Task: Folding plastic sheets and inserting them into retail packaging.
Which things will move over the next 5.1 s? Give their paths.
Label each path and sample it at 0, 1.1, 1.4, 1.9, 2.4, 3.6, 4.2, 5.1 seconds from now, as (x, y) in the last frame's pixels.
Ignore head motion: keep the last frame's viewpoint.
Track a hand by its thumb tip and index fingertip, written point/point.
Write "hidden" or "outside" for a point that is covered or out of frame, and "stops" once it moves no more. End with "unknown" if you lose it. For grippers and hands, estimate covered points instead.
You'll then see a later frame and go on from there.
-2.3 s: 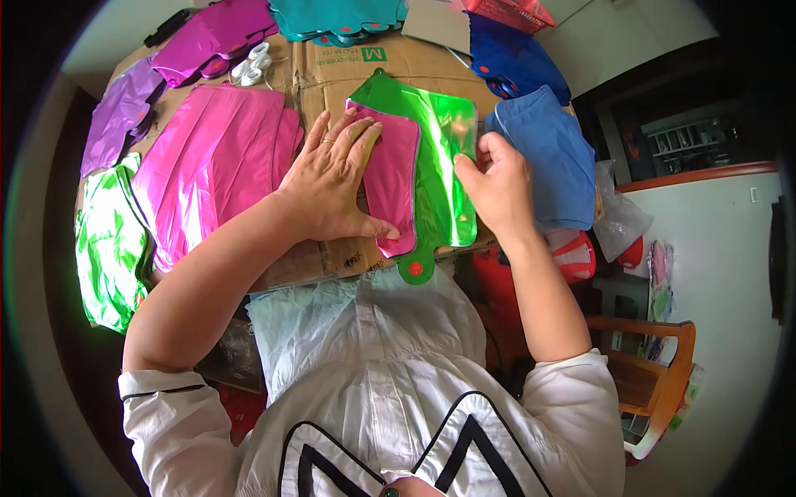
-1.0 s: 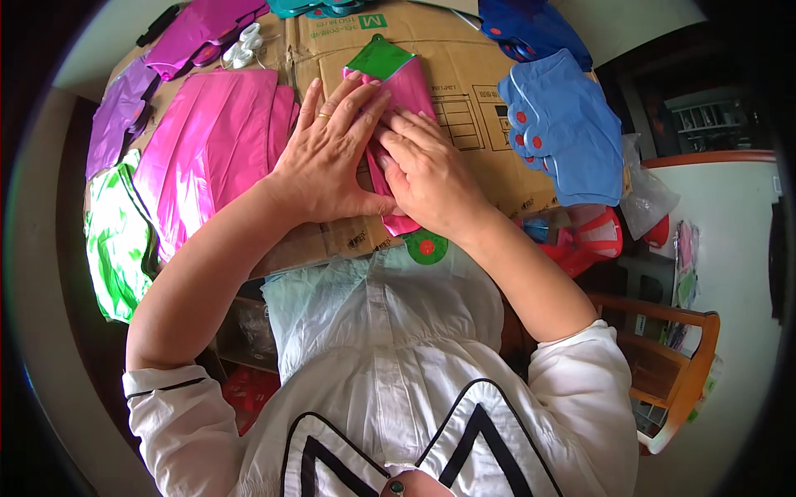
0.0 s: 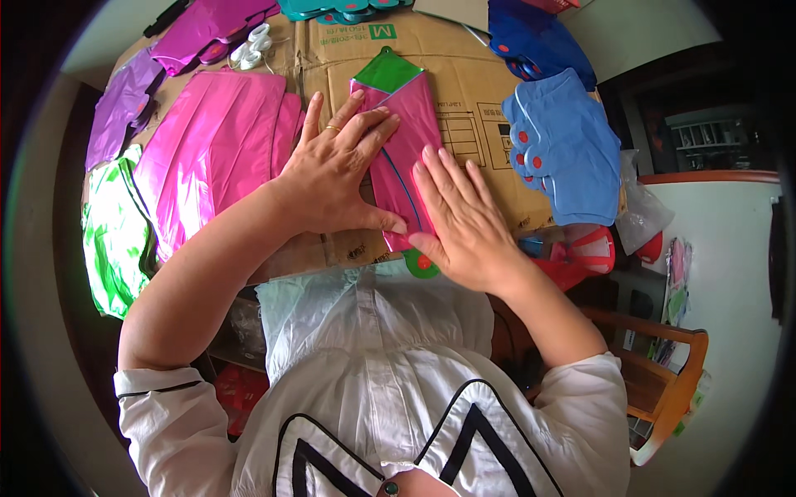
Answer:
pink and green foil balloon sheet: (404, 155) (404, 151) (408, 154) (411, 154) (410, 159) (439, 162) (430, 277) (420, 225)
left hand: (394, 224)/(397, 116) (400, 230)/(391, 116) (401, 215)/(391, 115) (403, 220)/(411, 129) (406, 218)/(403, 116) (419, 187)/(432, 180) (390, 202)/(420, 197) (402, 204)/(418, 183)
right hand: (416, 235)/(424, 165) (422, 277)/(428, 197) (426, 296)/(429, 212) (455, 123)/(452, 129) (420, 134)/(420, 138) (460, 195)/(442, 193) (481, 209)/(464, 202) (459, 215)/(486, 141)

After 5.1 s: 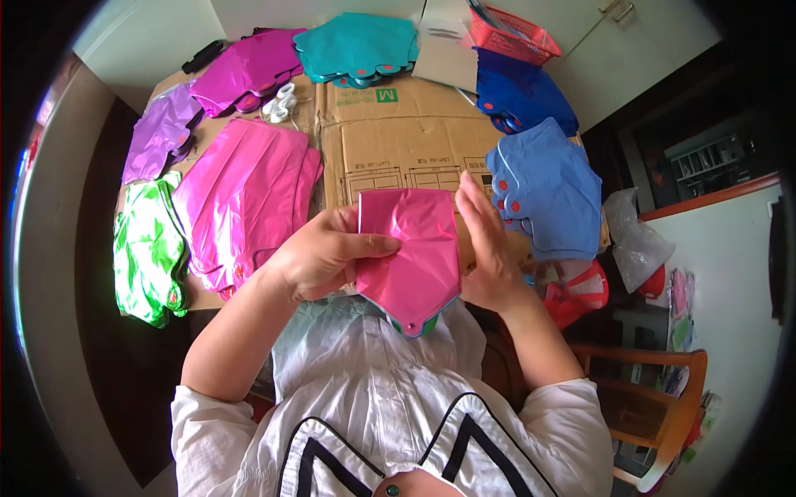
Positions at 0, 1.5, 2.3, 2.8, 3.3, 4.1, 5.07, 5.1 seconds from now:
pink and green foil balloon sheet: (408, 255) (409, 294) (428, 232) (428, 232) (476, 196) (559, 170) (554, 176) (554, 176)
left hand: (393, 238)/(407, 223) (367, 251)/(389, 260) (389, 253)/(399, 239) (379, 245)/(390, 224) (420, 185)/(433, 179) (433, 85)/(429, 83) (437, 76)/(436, 76) (437, 76)/(435, 76)
right hand: (441, 249)/(456, 189) (451, 292)/(433, 246) (438, 266)/(427, 263) (434, 259)/(422, 246) (480, 213)/(471, 207) (561, 182)/(555, 181) (556, 189)/(550, 187) (556, 189)/(550, 187)

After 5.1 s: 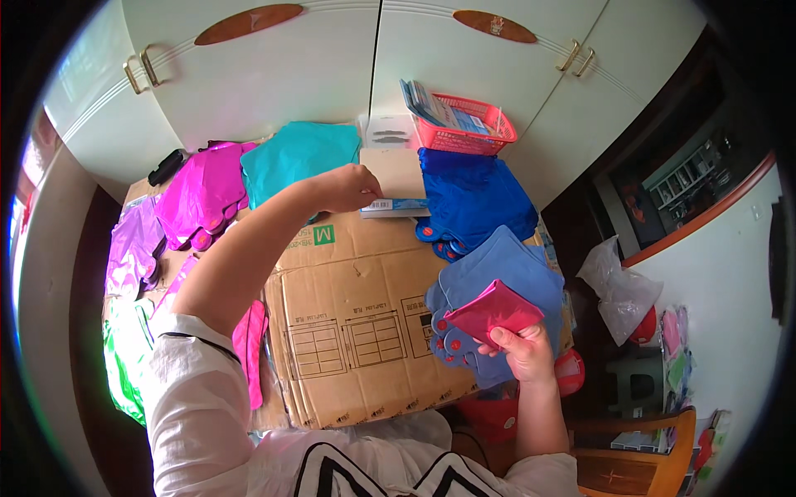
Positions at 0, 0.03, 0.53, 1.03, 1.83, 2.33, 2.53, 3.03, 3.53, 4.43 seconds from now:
pink and green foil balloon sheet: (494, 313) (494, 313) (498, 312) (442, 339) (360, 417) (333, 415) (341, 420) (339, 414) (329, 424) (339, 418)
cardboard backing card with blue barcode flap: (392, 179) (392, 179) (398, 165) (343, 386) (339, 386) (325, 389) (329, 393) (336, 394) (337, 404) (340, 410)
left hand: (377, 202)/(377, 199) (377, 202)/(377, 199) (381, 173)/(380, 163) (315, 431)/(324, 427) (350, 445)/(362, 429) (340, 445)/(350, 427) (337, 446)/(345, 430) (331, 433)/(336, 430) (332, 430)/(336, 419) (333, 433)/(337, 426)
right hand: (495, 328)/(490, 324) (495, 328)/(490, 324) (500, 327)/(494, 323) (447, 356)/(440, 349) (368, 429)/(364, 422) (342, 427)/(342, 419) (349, 433)/(349, 422) (351, 439)/(353, 430) (334, 448)/(299, 410) (329, 405)/(319, 394)

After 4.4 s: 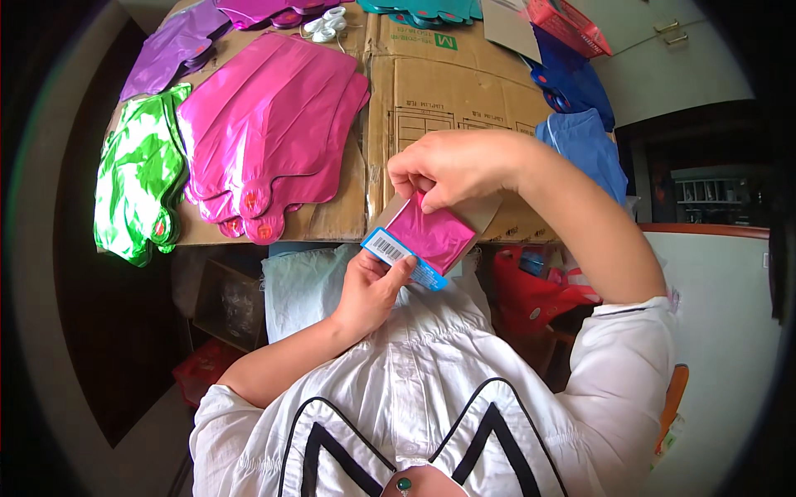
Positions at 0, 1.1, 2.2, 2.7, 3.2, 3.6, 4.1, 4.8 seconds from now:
pink and green foil balloon sheet: (430, 232) (433, 233) (398, 232) (393, 235) (393, 238) (415, 237) (400, 170) (390, 181)
cardboard backing card with blue barcode flap: (435, 221) (437, 220) (434, 216) (435, 212) (434, 213) (425, 218) (411, 151) (403, 160)
stack of cardboard backing cards: (511, 29) (511, 29) (511, 29) (511, 29) (511, 29) (511, 29) (519, 20) (529, 45)
clear plastic packaging bag: hidden hidden hidden hidden hidden hidden (519, 0) (488, 12)
left hand: (411, 257)/(416, 249) (414, 257)/(418, 251) (407, 244)/(426, 241) (387, 238)/(422, 242) (405, 257)/(419, 249) (397, 263)/(412, 252) (384, 201)/(403, 193) (371, 204)/(388, 194)
right hand: (430, 209)/(418, 193) (426, 193)/(417, 173) (419, 267)/(397, 210) (420, 267)/(394, 212) (417, 269)/(391, 215) (476, 172)/(453, 151) (523, 48)/(520, 51) (483, 7)/(497, 12)

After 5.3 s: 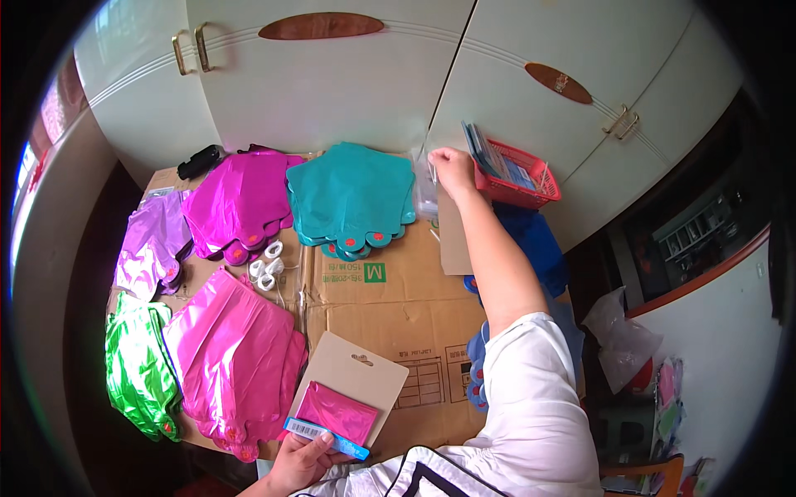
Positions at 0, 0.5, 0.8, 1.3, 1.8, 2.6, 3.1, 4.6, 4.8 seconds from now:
pink and green foil balloon sheet: (337, 413) (312, 433) (295, 458) (339, 458) (351, 457) (332, 457) (360, 454) (392, 464) (427, 470)
cardboard backing card with blue barcode flap: (347, 393) (319, 410) (299, 438) (342, 445) (354, 447) (357, 444) (363, 441) (400, 450) (425, 459)
clear plastic packaging bag: (425, 184) (422, 246) (384, 351) (377, 363) stops
left hand: (325, 434)/(338, 421) (307, 455)/(318, 450) (292, 478)/(304, 475) (333, 476)/(344, 472) (344, 476)/(355, 472) (342, 465)/(354, 457) (346, 466)/(357, 468) (370, 481)/(376, 480) (363, 481)/(357, 470)
right hand: (429, 154)/(430, 156) (406, 220)/(409, 230) (362, 352)/(379, 347) (371, 491)/(367, 478) (397, 474)/(405, 474) (349, 485)/(322, 443) (394, 485)/(402, 472) (403, 472)/(396, 472) (439, 474)/(434, 474)

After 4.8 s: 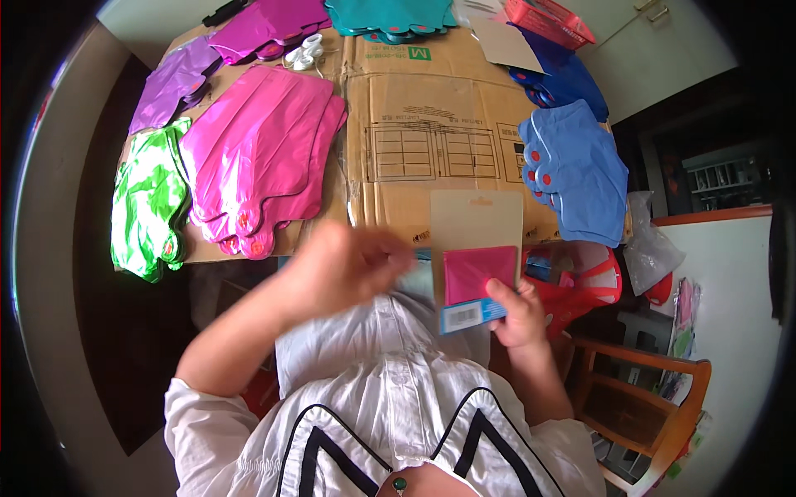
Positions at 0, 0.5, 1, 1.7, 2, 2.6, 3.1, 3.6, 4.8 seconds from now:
pink and green foil balloon sheet: (480, 273) (452, 255) (454, 258) (459, 264) (454, 265) (438, 255) (438, 257) (429, 268) (420, 249)
cardboard backing card with blue barcode flap: (478, 257) (440, 241) (444, 244) (451, 249) (448, 251) (435, 242) (436, 245) (427, 254) (415, 238)
clear plastic packaging bag: (427, 132) (432, 134) (433, 135) (431, 162) (428, 166) (426, 170) (424, 176) (427, 227) (416, 231)
left hand: (404, 273)/(396, 262) (388, 157)/(397, 144) (409, 174)/(417, 166) (395, 195)/(427, 187) (393, 199)/(424, 191) (389, 227)/(392, 218) (408, 222)/(424, 204) (405, 243)/(419, 230) (396, 261)/(414, 257)
right hand: (495, 278)/(488, 280) (475, 255)/(464, 254) (474, 261)/(468, 266) (478, 268)/(473, 276) (471, 269)/(469, 279) (453, 263)/(450, 276) (452, 263)/(449, 278) (441, 276)/(436, 283) (434, 256)/(437, 264)

